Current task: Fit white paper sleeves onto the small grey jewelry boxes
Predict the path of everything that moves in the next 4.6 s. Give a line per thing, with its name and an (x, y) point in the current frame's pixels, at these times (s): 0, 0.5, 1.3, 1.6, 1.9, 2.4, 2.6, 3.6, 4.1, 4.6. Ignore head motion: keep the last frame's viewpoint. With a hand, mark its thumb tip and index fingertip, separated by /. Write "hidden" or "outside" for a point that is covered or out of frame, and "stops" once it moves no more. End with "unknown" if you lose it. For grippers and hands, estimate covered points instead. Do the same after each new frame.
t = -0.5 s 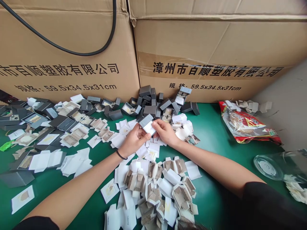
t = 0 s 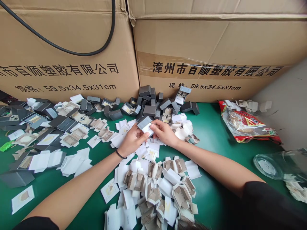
small grey jewelry box: (145, 124) (144, 124) (144, 125) (145, 124) (147, 132) (147, 125) (154, 132) (154, 135) (154, 136) (151, 126)
left hand: (150, 133)/(148, 126) (146, 130)/(146, 129) (146, 130)/(147, 127) (148, 132)/(143, 118) (143, 131)/(145, 122) (145, 135)/(143, 122) (148, 139)/(155, 130) (147, 139)/(157, 136) (147, 140)/(156, 134) (146, 135)/(151, 125)
right hand: (150, 126)/(150, 128) (148, 128)/(150, 131) (149, 128)/(152, 132) (151, 126)/(152, 127) (152, 127)/(151, 123) (150, 129)/(153, 125) (150, 136)/(151, 136) (152, 142)/(150, 137) (150, 142)/(154, 142) (148, 139)/(147, 123)

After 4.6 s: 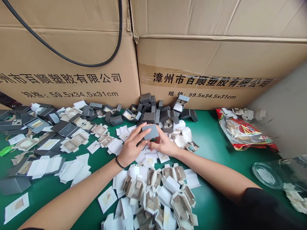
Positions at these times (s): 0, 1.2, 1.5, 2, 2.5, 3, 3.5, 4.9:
small grey jewelry box: (151, 132) (149, 110) stops
small grey jewelry box: (116, 120) (116, 120) (121, 124) (132, 131) (145, 141) (141, 135) (143, 134) (144, 139)
left hand: (146, 141)/(152, 131) (140, 117)/(140, 105) (124, 128)/(125, 121) (133, 135)/(133, 128) (147, 147)/(147, 141) (144, 140)/(142, 131) (144, 139)/(142, 133) (144, 149)/(138, 124)
right hand: (148, 145)/(147, 129) (151, 147)/(146, 137) (149, 146)/(143, 141) (149, 147)/(144, 138) (152, 144)/(149, 140) (145, 185)/(140, 175) (147, 155)/(144, 153) (147, 146)/(147, 146)

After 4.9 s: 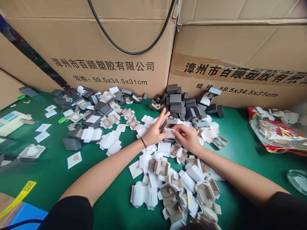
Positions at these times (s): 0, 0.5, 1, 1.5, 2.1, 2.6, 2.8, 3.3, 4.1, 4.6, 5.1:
small grey jewelry box: (169, 124) (165, 123) (171, 125) (171, 126) (171, 127) (174, 128) (174, 129) (173, 129) (164, 123) (158, 119) (157, 118)
white paper insert: (169, 134) (167, 131) (171, 130) (170, 132) (169, 130) (171, 133) (172, 134) (171, 133) (165, 125) (160, 122) (159, 121)
left hand: (169, 133)/(165, 109) (167, 124)/(169, 114) (173, 133)/(174, 116) (173, 136)/(176, 116) (169, 135)/(177, 118) (169, 138)/(178, 123) (171, 139)/(179, 124) (173, 136)/(176, 123) (167, 130)/(165, 116) (164, 126)/(161, 116) (163, 126)/(161, 115)
right hand: (173, 130)/(172, 131) (173, 132)/(170, 127) (175, 130)/(171, 129) (175, 132)/(171, 132) (176, 131)/(173, 131) (177, 130)/(178, 134) (177, 130)/(178, 134) (173, 134)/(171, 131) (178, 129)/(173, 126) (174, 133)/(171, 134) (175, 128)/(171, 124)

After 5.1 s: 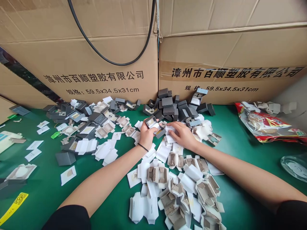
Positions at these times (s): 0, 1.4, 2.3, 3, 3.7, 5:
small grey jewelry box: (152, 123) (154, 123) (164, 135) (158, 128) (159, 130) (164, 134)
white paper insert: (153, 125) (156, 127) (165, 136) (158, 128) (160, 131) (164, 135)
left hand: (158, 129)/(155, 120) (159, 130)/(156, 121) (166, 139)/(174, 128) (158, 128)/(162, 123) (160, 127)/(167, 125) (173, 135)/(169, 126)
right hand: (170, 131)/(166, 127) (166, 148)/(175, 145) (181, 125)/(184, 135) (170, 141)/(165, 139) (174, 130)/(171, 130) (179, 128)/(179, 124)

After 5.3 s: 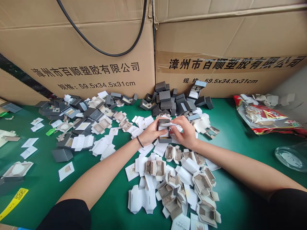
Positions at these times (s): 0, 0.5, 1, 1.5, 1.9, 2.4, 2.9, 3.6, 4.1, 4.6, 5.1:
small grey jewelry box: (164, 130) (167, 130) (166, 128) (164, 125) (163, 126) (155, 124) (160, 129) (157, 128) (160, 131) (160, 129) (159, 128)
white paper insert: (164, 130) hidden hidden hidden hidden (156, 125) (160, 131) (158, 130) (160, 134) (160, 130) (159, 129)
white folded paper sleeve: (176, 127) (172, 126) hidden hidden hidden hidden hidden (170, 118) (170, 122) (169, 119) (169, 119)
left hand: (170, 131)/(169, 121) (169, 128)/(171, 122) (167, 124)/(169, 120) (166, 123)/(167, 121) (165, 121)/(160, 123) (156, 115)/(157, 116) (163, 120)/(165, 119) (159, 118)/(163, 113) (162, 123)/(165, 122) (160, 119)/(164, 116) (159, 119)/(163, 115)
right hand: (172, 127)/(170, 123) (173, 125)/(169, 124) (170, 125)/(167, 124) (170, 126)/(163, 120) (170, 129)/(161, 122) (167, 127)/(166, 122) (168, 124)/(166, 120) (177, 119)/(174, 115) (176, 117)/(174, 112) (170, 121)/(172, 110) (170, 122)/(171, 116)

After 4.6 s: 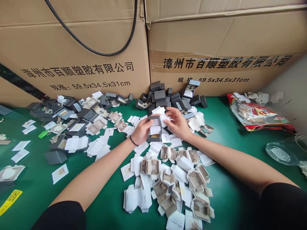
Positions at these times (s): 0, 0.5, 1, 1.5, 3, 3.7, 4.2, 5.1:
small grey jewelry box: (154, 128) (154, 127) (155, 129) (155, 129) (155, 129) (146, 123) (154, 125) (154, 125)
white folded paper sleeve: (164, 119) (163, 119) (164, 118) (163, 118) (165, 116) (168, 112) (160, 121) (158, 126)
left hand: (154, 119)/(159, 115) (154, 119)/(158, 114) (156, 121)/(160, 117) (157, 121)/(159, 117) (158, 125)/(152, 122) (148, 116)/(146, 115) (157, 123)/(157, 118) (155, 123)/(156, 118)
right hand: (165, 121)/(166, 110) (165, 121)/(165, 116) (164, 123)/(164, 115) (165, 124)/(163, 112) (165, 121)/(165, 112) (168, 118)/(169, 108) (161, 127)/(159, 117) (161, 131)/(156, 122)

